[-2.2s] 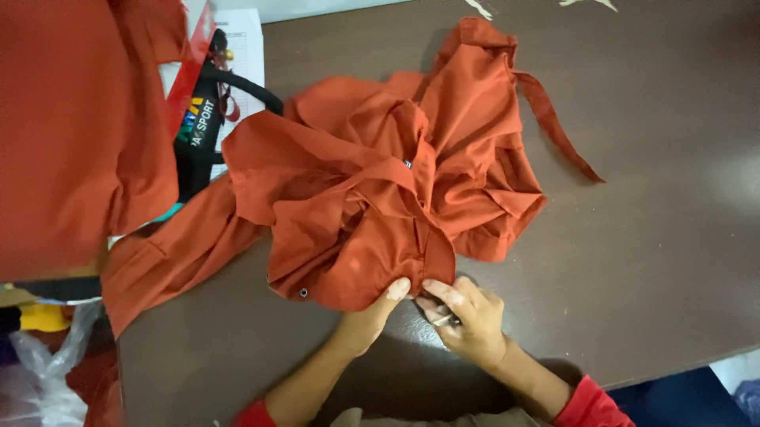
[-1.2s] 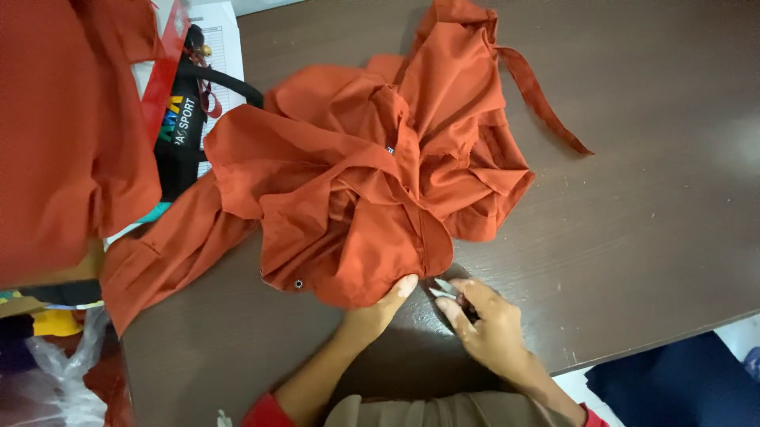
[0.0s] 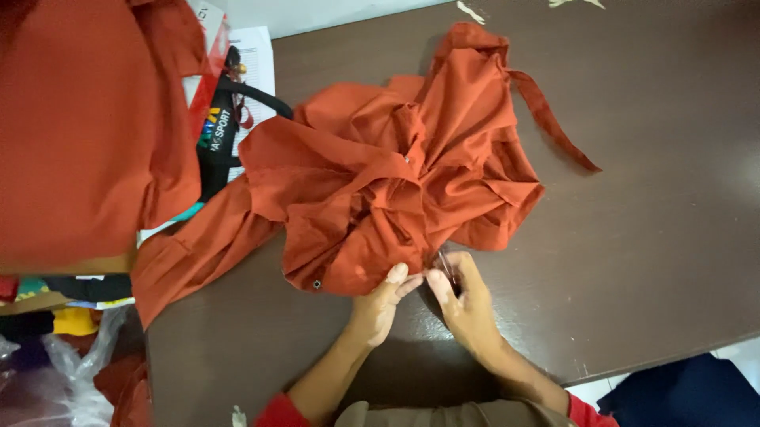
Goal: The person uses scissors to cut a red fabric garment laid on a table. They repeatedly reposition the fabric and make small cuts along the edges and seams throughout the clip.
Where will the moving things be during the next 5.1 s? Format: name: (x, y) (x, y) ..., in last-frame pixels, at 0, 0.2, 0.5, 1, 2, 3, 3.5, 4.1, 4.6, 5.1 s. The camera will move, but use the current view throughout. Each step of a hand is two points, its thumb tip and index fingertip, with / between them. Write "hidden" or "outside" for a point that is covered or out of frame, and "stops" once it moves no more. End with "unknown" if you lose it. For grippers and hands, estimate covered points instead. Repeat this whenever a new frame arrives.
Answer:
red-orange garment with snaps and strap: (398, 184) (394, 183) (390, 181) (388, 182) (391, 178) (393, 182) (397, 181) (398, 180) (397, 176) (395, 169)
small thread snip scissors: (450, 275) (448, 288) (451, 286) (462, 275) (441, 282) (445, 273) (447, 273) (445, 291) (484, 291) (466, 347)
left hand: (405, 268)/(395, 244) (409, 274)/(410, 262) (409, 273)/(412, 253) (403, 276)/(410, 264) (406, 258)/(422, 253) (412, 264)/(427, 252) (416, 266)/(433, 252) (413, 272)/(420, 261) (396, 261)/(396, 259) (383, 245)/(388, 237)
right hand: (431, 272)/(435, 277) (421, 281)/(432, 267) (429, 274)/(428, 276) (433, 278)/(434, 289) (428, 282)/(433, 274) (433, 276)/(433, 273) (436, 276)/(434, 270) (434, 297)/(434, 286) (452, 281)/(452, 305) (439, 350)/(418, 349)

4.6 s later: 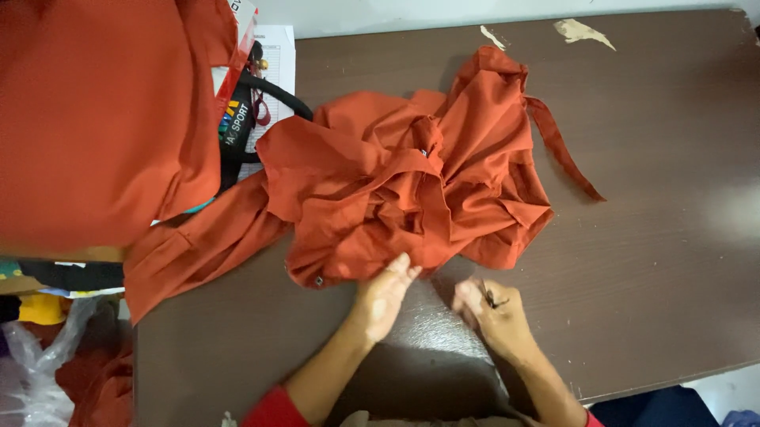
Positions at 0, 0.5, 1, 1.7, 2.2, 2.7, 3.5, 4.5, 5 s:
small thread snip scissors: (490, 300) (474, 353) (464, 252) (450, 256) (477, 247) (444, 285) (471, 277) (470, 289) (472, 284)
left hand: (400, 266)/(401, 263) (389, 249)/(394, 241) (404, 250)/(402, 234) (404, 250)/(403, 238) (414, 253)/(419, 244) (403, 257)/(419, 247) (401, 252)/(431, 255) (411, 257)/(421, 252) (409, 253)/(436, 261)
right hand: (460, 288)/(457, 312) (448, 355)/(425, 353) (436, 246)/(448, 222) (437, 259)/(435, 247) (450, 243)/(455, 255) (435, 277)/(433, 262) (444, 268)/(459, 238) (440, 283)/(451, 275) (459, 290)/(469, 285)

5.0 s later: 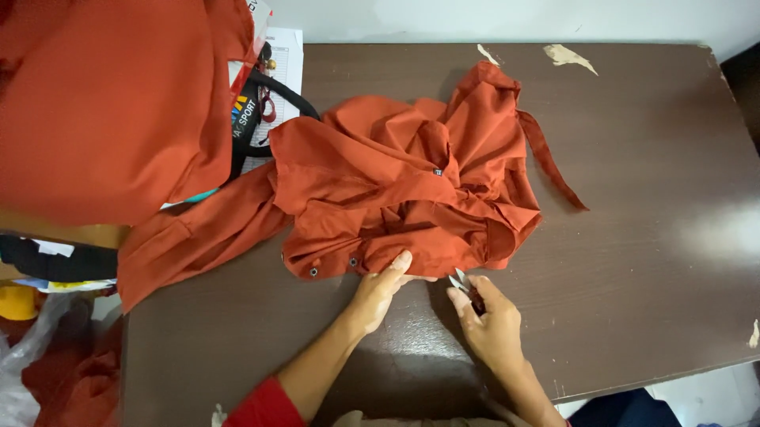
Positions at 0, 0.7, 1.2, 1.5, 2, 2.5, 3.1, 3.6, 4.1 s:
red-orange garment with snaps and strap: (410, 186) (410, 187) (410, 188) (409, 186) (409, 183) (407, 186) (421, 191) (461, 209) (493, 49)
small thread snip scissors: (467, 288) (460, 293) (458, 292) (459, 291) (458, 314) (540, 206) (462, 286) (679, 344) (688, 241)
left hand: (409, 255)/(434, 264) (413, 260)/(415, 276) (413, 263)/(426, 262) (415, 261)/(410, 280) (401, 260)/(409, 250) (371, 234)/(404, 228) (393, 258)/(425, 249) (354, 192)/(374, 179) (456, 36)/(441, 48)
right hand: (454, 294)/(463, 289) (445, 295)/(457, 301) (442, 293)/(456, 310) (447, 291)/(447, 297) (429, 303)/(435, 318) (517, 191)/(514, 193) (449, 295)/(461, 257) (667, 317)/(693, 313) (706, 245)/(681, 220)

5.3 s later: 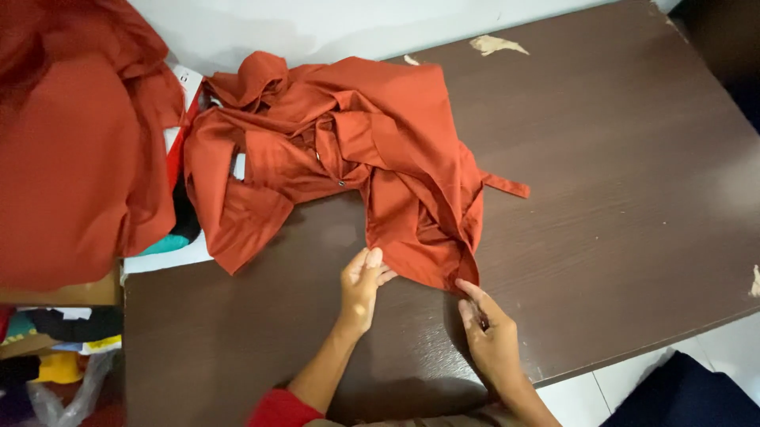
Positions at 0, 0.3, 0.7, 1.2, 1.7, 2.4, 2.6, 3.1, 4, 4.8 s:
red-orange garment with snaps and strap: (356, 154) (352, 161) (348, 167) (349, 168) (348, 173) (353, 187) (354, 187) (356, 185) (358, 185) (366, 182)
small thread snip scissors: (480, 317) (486, 307) (460, 287) (428, 294) (448, 310) (450, 298) (440, 302) (451, 299) (457, 335) (436, 306)
left hand: (377, 253)/(376, 269) (384, 265)/(381, 284) (403, 281)/(390, 300) (411, 300)/(415, 286) (404, 281)/(398, 294) (415, 290)/(421, 304) (414, 290)/(418, 307) (418, 292)/(426, 302) (415, 287)/(414, 299) (413, 288)/(415, 298)
right hand: (462, 305)/(457, 285) (466, 293)/(461, 285) (434, 282)/(429, 283) (421, 288)/(414, 283) (427, 302)/(426, 300) (446, 304)/(455, 293) (436, 308)/(443, 298) (438, 307)/(444, 296) (434, 340)/(434, 322) (418, 310)/(436, 298)

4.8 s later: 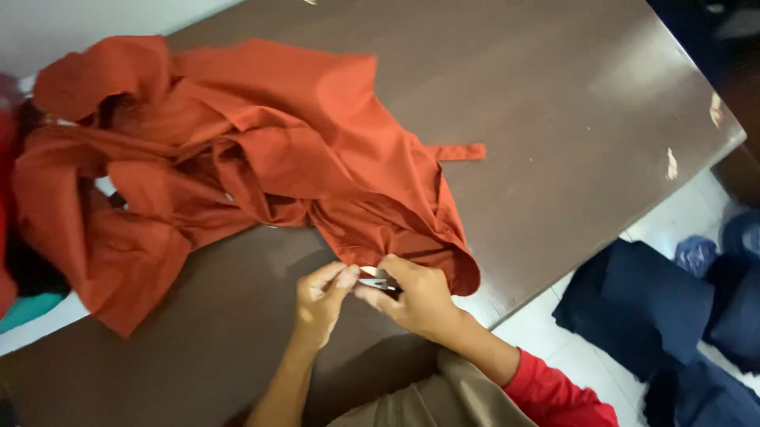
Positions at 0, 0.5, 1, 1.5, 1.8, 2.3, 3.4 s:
red-orange garment with snaps and strap: (261, 166) (254, 172) (250, 170) (251, 168) (254, 165) (254, 170) (241, 176)
small thread snip scissors: (380, 283) (376, 371) (388, 282) (396, 278) (382, 333) (367, 245) (350, 329)
left hand: (352, 271)/(357, 280) (354, 271)/(360, 277) (350, 271)/(358, 276) (353, 267)/(358, 279) (354, 269)/(361, 278) (325, 235)/(330, 249) (324, 252)/(326, 249)
right hand: (362, 294)/(378, 275) (372, 397)/(383, 370) (380, 291)/(388, 279) (374, 289)/(382, 270) (376, 343)/(365, 334) (342, 240)/(340, 234) (328, 362)/(318, 331)

